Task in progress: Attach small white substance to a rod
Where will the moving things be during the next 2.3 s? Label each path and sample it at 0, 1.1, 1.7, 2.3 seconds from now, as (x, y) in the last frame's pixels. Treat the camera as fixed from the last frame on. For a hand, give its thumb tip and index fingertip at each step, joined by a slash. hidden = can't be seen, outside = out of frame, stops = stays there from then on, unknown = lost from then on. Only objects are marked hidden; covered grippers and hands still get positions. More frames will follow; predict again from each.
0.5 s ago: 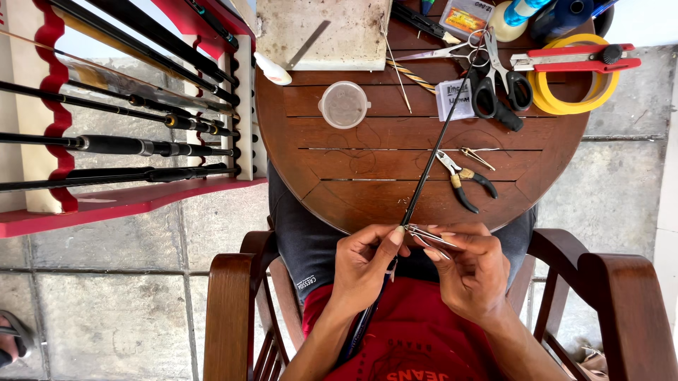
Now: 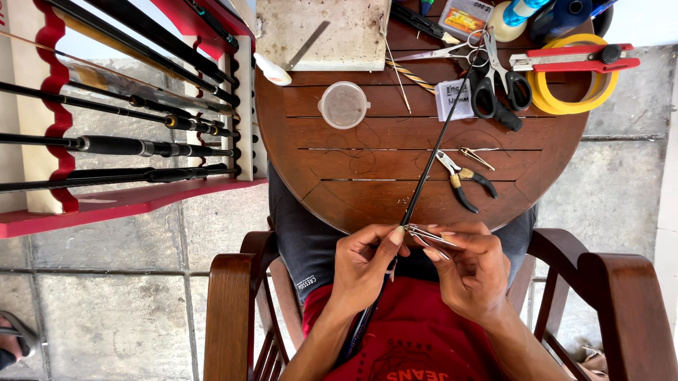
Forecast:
right hand: (434, 251)/(451, 238) (433, 253)/(453, 242) (438, 255)/(459, 238) (442, 255)/(470, 236)

